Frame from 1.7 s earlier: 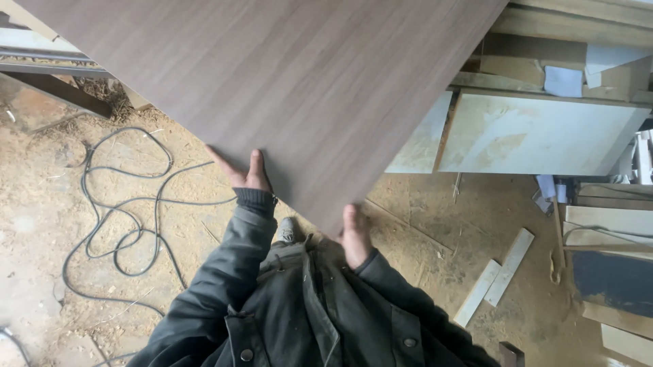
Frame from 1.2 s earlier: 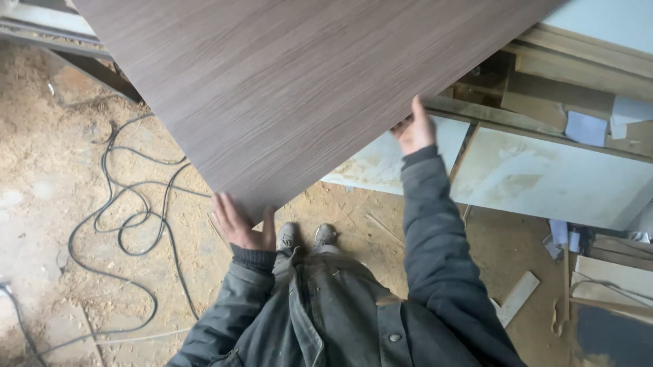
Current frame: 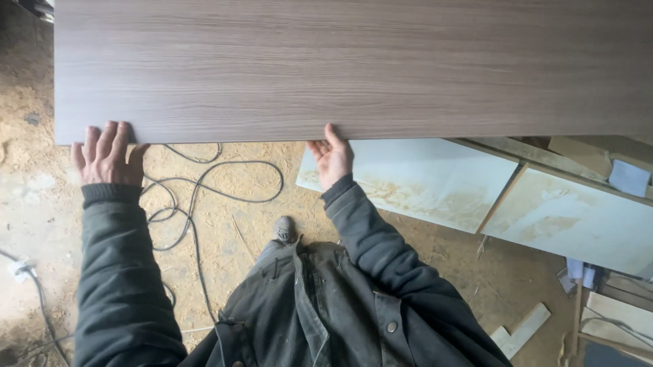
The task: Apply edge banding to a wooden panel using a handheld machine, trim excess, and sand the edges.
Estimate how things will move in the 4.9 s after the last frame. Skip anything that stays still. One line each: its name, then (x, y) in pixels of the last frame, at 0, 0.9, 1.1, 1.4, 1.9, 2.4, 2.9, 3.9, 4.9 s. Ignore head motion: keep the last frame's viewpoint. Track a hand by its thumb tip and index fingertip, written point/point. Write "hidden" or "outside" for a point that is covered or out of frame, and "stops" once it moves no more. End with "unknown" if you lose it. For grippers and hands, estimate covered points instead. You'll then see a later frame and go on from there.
large brown wood-grain panel: (347, 61) (397, 70) (414, 68) (441, 72) (456, 115) (438, 123) (438, 109) (471, 139) (415, 161)
left hand: (156, 148)/(131, 128) (288, 113)/(269, 113) (288, 109)/(272, 112) (264, 72)/(247, 70) (304, 86)/(280, 81) (367, 121)/(348, 111) (345, 135)/(303, 119) (375, 89)/(355, 65) (349, 171)/(337, 140)
right hand: (329, 128)/(326, 127) (537, 165)/(526, 159) (536, 171)/(531, 165) (499, 191)/(496, 190) (479, 236)/(470, 222) (575, 302)/(569, 290) (586, 289)/(595, 311) (591, 321)/(573, 334) (501, 224)/(496, 226)

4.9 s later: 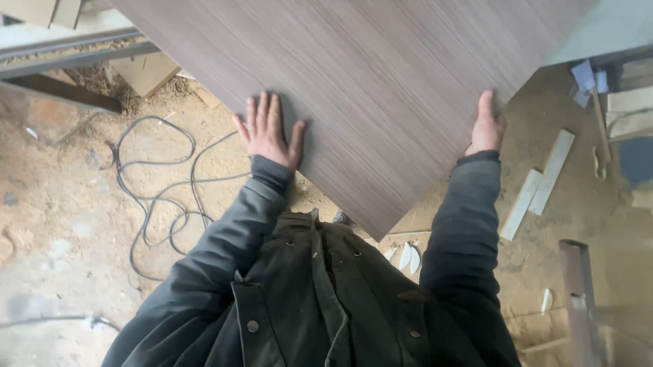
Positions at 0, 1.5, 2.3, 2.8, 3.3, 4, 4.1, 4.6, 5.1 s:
large brown wood-grain panel: (367, 71) (223, 4) (311, 86) (316, 141) (332, 45) outside outside outside (348, 120)
left hand: (301, 122)/(272, 95) (162, 225)/(181, 225) (208, 173)/(164, 151) (254, 133)/(226, 106) (243, 101)/(238, 96) (222, 69)/(218, 63) (216, 63)/(212, 56) (215, 33)/(216, 24) (256, 46)/(260, 40)
right hand: (487, 93)/(487, 94) (307, 166)/(318, 154) (283, 254)/(286, 258) (326, 259)/(355, 258) (330, 253)/(360, 250) (331, 231)/(358, 231) (330, 229)/(357, 229) (300, 222)/(330, 221) (303, 218)/(330, 221)

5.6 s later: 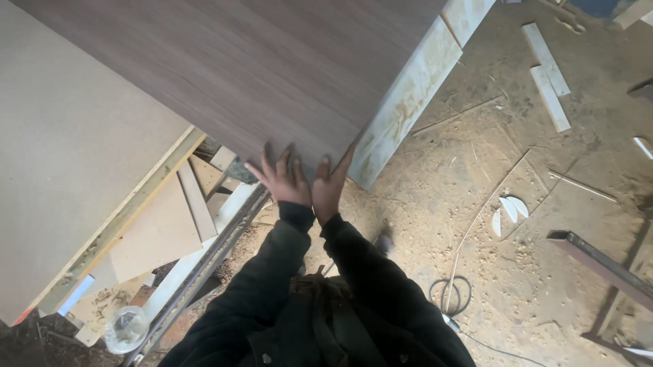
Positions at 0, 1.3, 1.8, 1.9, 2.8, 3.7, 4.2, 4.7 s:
large brown wood-grain panel: (276, 51) (217, 32) outside outside outside outside outside outside
left hand: (295, 160)/(289, 150) (368, 67)/(337, 44) (374, 7)/(377, 14) (350, 21)/(354, 27) (328, 26)/(323, 40) (311, 63)/(306, 66) outside outside
right hand: (327, 157)/(354, 140) (374, 12)/(373, 3) outside outside outside outside outside outside

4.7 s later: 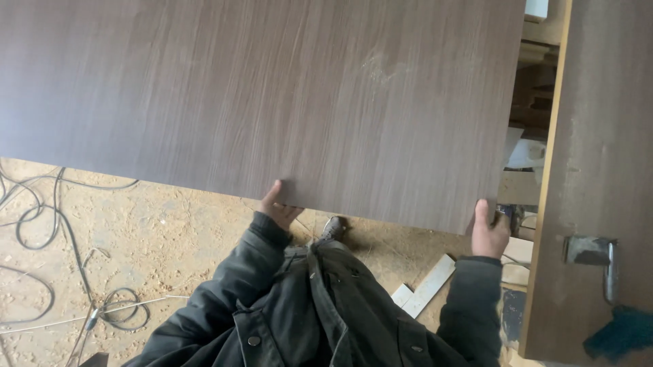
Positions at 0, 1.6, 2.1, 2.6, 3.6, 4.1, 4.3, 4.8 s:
large brown wood-grain panel: (260, 92) outside (271, 46) (245, 90) (184, 60) stops
left hand: (276, 182)/(286, 187) (90, 138)/(124, 128) (140, 172)/(157, 165) (182, 168)/(199, 163) (279, 222)/(285, 223) (246, 244)/(250, 243) (181, 251)/(194, 253) (83, 276)/(105, 273)
right hand: (477, 204)/(482, 207) (313, 165)/(306, 167) (330, 195)/(316, 196) (354, 193)/(347, 192) (344, 228)/(335, 229) (249, 232)/(254, 233) (165, 245)/(165, 220) (108, 229)/(103, 185)

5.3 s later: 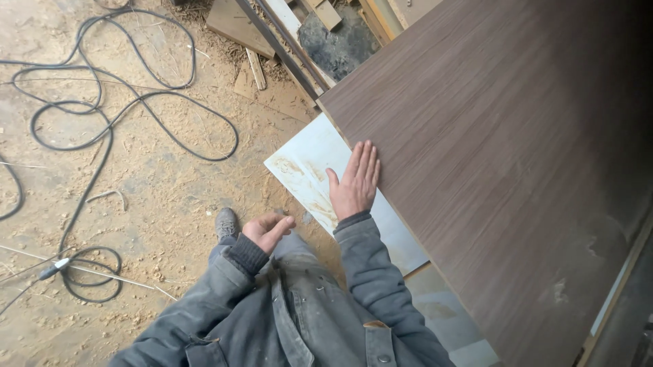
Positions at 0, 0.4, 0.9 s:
left hand: (290, 221)/(292, 224) (272, 194)/(280, 202) (366, 179)/(402, 219)
right hand: (327, 171)/(364, 144) (277, 169)/(284, 146) (433, 296)/(455, 269)

